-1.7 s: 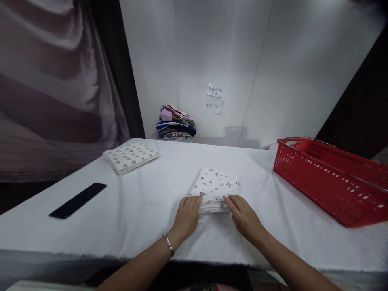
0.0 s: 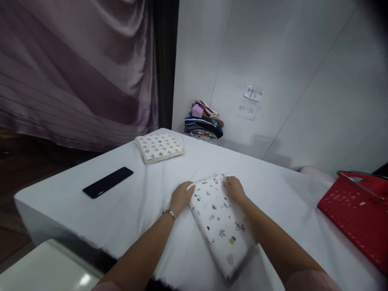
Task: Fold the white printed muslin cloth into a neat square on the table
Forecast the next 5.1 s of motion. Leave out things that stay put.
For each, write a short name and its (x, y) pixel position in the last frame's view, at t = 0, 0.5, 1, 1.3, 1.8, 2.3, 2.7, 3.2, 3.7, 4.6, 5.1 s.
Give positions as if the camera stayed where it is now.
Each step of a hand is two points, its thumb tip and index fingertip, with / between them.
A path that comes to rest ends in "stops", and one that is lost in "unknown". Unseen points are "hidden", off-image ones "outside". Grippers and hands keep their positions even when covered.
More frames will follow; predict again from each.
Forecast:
right hand: (225, 181)/(225, 179) (223, 175)/(224, 177) (224, 177)/(224, 180) (222, 177)/(223, 176) (222, 175)/(222, 179) (222, 176)/(223, 176) (222, 176)/(222, 179) (216, 179)/(218, 171) (210, 185)/(214, 174) (214, 184)/(219, 175) (214, 187)/(219, 178)

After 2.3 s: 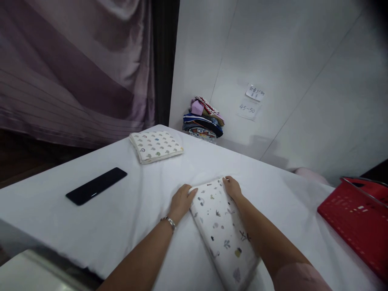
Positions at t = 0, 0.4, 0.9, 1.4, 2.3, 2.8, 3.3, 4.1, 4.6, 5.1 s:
right hand: (224, 178)/(224, 179) (224, 178)/(223, 181) (218, 183)/(220, 174) (212, 189)/(215, 177) (216, 187)/(220, 178) (216, 191)/(220, 180) (208, 201)/(212, 188) (215, 192)/(219, 181) (217, 203)/(220, 188) (229, 205)/(232, 192)

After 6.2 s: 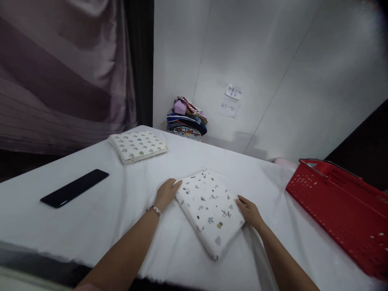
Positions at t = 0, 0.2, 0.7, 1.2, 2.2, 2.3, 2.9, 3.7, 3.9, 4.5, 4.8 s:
left hand: (180, 181)/(177, 188) (181, 182)/(178, 188) (189, 196)/(186, 188) (223, 250)/(225, 229) (229, 240)/(235, 226) (231, 239)/(235, 225) (233, 237)/(236, 225) (199, 242)/(204, 227) (200, 240)/(205, 227) (177, 246)/(189, 228) (170, 250)/(183, 230)
right hand: (237, 200)/(236, 196) (237, 201)/(235, 197) (252, 199)/(244, 195) (249, 202)/(242, 200) (238, 223)/(235, 219) stops

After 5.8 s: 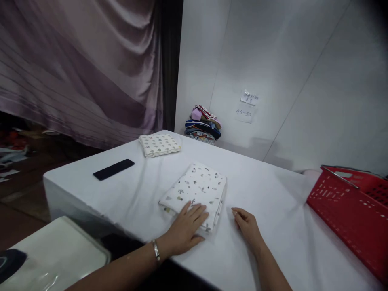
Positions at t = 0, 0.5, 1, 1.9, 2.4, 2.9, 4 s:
white printed muslin cloth: (197, 196) (196, 195) (197, 196) (201, 198) stops
left hand: (202, 241)/(210, 217) (203, 238)/(211, 217) (204, 233)/(210, 219) (170, 232)/(193, 218) (163, 224)/(180, 218) (188, 215)/(193, 202) (196, 189)/(193, 180)
right hand: (234, 212)/(230, 211) (231, 194)/(234, 190) (220, 180)/(222, 174) (227, 195)/(230, 192) (233, 210)/(233, 208) (215, 210)/(220, 197) (216, 191)/(223, 182)

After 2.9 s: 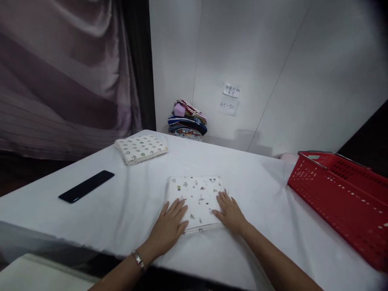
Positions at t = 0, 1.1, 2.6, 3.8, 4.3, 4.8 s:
left hand: (187, 222)/(189, 207) (190, 192)/(186, 183) (196, 222)/(197, 220) (191, 223)/(198, 221) (196, 226)/(199, 227) (188, 234)/(191, 230)
right hand: (212, 211)/(215, 196) (211, 189)/(216, 180) (230, 218)/(224, 217) (231, 221)/(226, 217) (234, 222)/(227, 218) (235, 227)/(228, 219)

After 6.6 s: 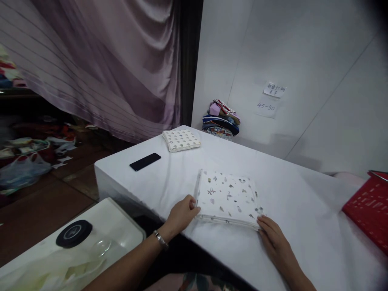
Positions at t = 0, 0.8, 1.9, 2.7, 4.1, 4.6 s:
white printed muslin cloth: (227, 198) (226, 195) (226, 195) (226, 195) (225, 189) (225, 190)
left hand: (197, 207)/(194, 204) (211, 208)/(213, 197) (214, 188)/(212, 178) (214, 189)/(212, 179) (204, 178)/(198, 171) (198, 186)/(193, 179)
right hand: (262, 233)/(257, 221) (253, 213)/(249, 201) (240, 194)/(245, 184) (241, 184)/(246, 177) (249, 201)/(256, 191) (251, 205)/(255, 196)

